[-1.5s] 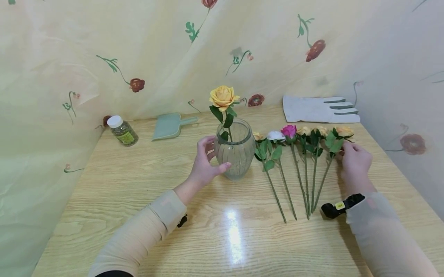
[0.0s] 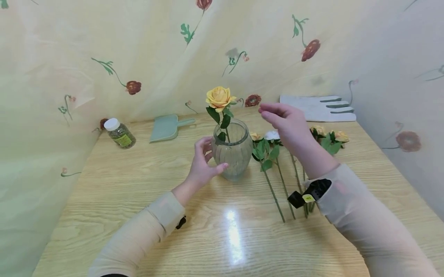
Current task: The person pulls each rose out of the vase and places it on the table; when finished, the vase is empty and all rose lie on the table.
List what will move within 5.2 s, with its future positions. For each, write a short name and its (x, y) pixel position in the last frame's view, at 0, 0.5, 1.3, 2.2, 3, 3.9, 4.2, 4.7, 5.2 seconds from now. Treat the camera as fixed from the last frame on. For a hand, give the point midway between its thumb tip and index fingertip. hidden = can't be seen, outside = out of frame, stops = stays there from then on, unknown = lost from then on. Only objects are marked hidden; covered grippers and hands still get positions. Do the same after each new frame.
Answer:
yellow rose: (221, 109) (221, 109) (215, 113) (232, 103) (286, 74) (345, 79) (353, 91) (358, 104) (362, 119)
right hand: (268, 109) (240, 114) (224, 120) (238, 106) (290, 78) (348, 80) (359, 92) (362, 101) (368, 117)

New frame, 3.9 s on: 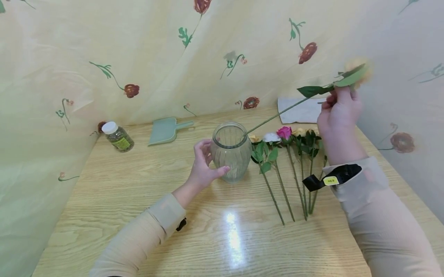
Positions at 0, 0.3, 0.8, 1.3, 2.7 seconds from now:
yellow rose: (341, 82) (350, 93) (355, 106) (359, 120) hidden
right hand: (344, 82) (355, 94) (359, 102) (365, 118) unknown

